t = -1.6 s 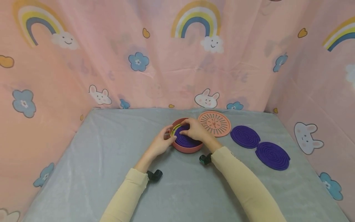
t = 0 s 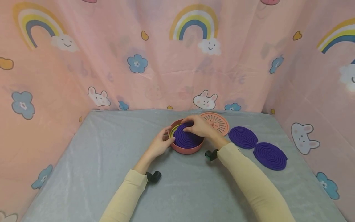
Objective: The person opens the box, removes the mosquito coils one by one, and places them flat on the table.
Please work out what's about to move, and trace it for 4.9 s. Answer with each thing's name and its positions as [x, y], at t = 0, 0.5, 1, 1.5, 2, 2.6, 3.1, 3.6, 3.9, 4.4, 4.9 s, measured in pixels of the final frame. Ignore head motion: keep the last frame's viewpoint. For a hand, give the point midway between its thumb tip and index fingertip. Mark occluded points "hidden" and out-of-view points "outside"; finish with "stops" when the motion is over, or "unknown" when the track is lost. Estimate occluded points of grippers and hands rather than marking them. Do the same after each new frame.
purple mosquito coil: [188, 136] [188, 135] [189, 132] [198, 128] [211, 133] [223, 141] [229, 150] [231, 155] [229, 157] stops
right hand: [187, 126] [188, 124] [192, 119] [201, 116] [214, 119] [226, 127] [232, 135] [233, 141] [231, 143] [234, 136] [226, 130]

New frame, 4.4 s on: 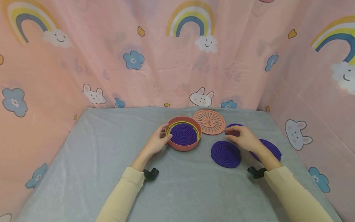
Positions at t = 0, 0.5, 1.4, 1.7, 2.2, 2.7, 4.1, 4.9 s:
left hand: [175, 129] [175, 129] [175, 129] [175, 129] [174, 130] [172, 128] [188, 123] [189, 125]
right hand: [230, 133] [223, 128] [203, 130] [202, 130] stops

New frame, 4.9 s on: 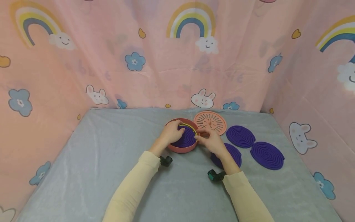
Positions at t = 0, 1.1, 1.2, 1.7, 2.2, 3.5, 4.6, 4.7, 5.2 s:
purple mosquito coil: [183, 137] [182, 136] [182, 135] [182, 133] [179, 131] [130, 125] [111, 132] stops
left hand: [189, 126] [189, 125] [189, 126] [187, 122] [184, 119] [132, 114] [111, 124] stops

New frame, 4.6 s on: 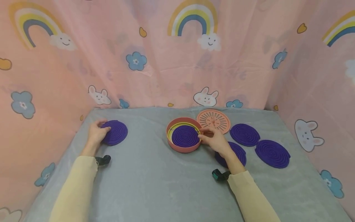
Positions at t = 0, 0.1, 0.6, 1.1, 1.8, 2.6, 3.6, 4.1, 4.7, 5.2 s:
left hand: [114, 124] [114, 125] [114, 124] [123, 118] [149, 115] [176, 119] [193, 124] stops

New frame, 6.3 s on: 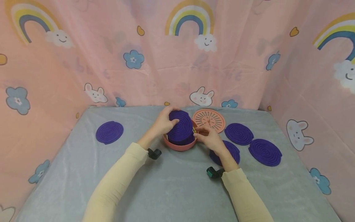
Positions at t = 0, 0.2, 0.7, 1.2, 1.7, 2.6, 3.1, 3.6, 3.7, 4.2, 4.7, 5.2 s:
purple mosquito coil: [180, 126] [177, 123] [162, 120] [144, 121] [138, 126] [141, 131] stops
left hand: [185, 115] [182, 112] [166, 109] [147, 110] [141, 116] [145, 121] [148, 117] [160, 114] [163, 115] [176, 117] [187, 120] [190, 123]

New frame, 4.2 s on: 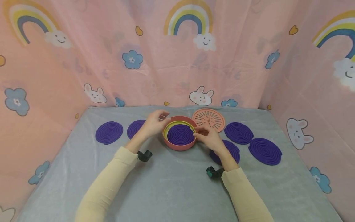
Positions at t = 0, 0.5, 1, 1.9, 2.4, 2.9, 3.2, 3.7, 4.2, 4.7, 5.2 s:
purple mosquito coil: [180, 135] [180, 135] [180, 135] [181, 134] [181, 133] [182, 133] [181, 131] [177, 125] [163, 126] [146, 128] [134, 133]
left hand: [175, 116] [186, 120] [189, 123] [190, 125] [190, 125] [189, 125] [188, 122] [183, 114] [169, 115] [151, 117] [137, 122]

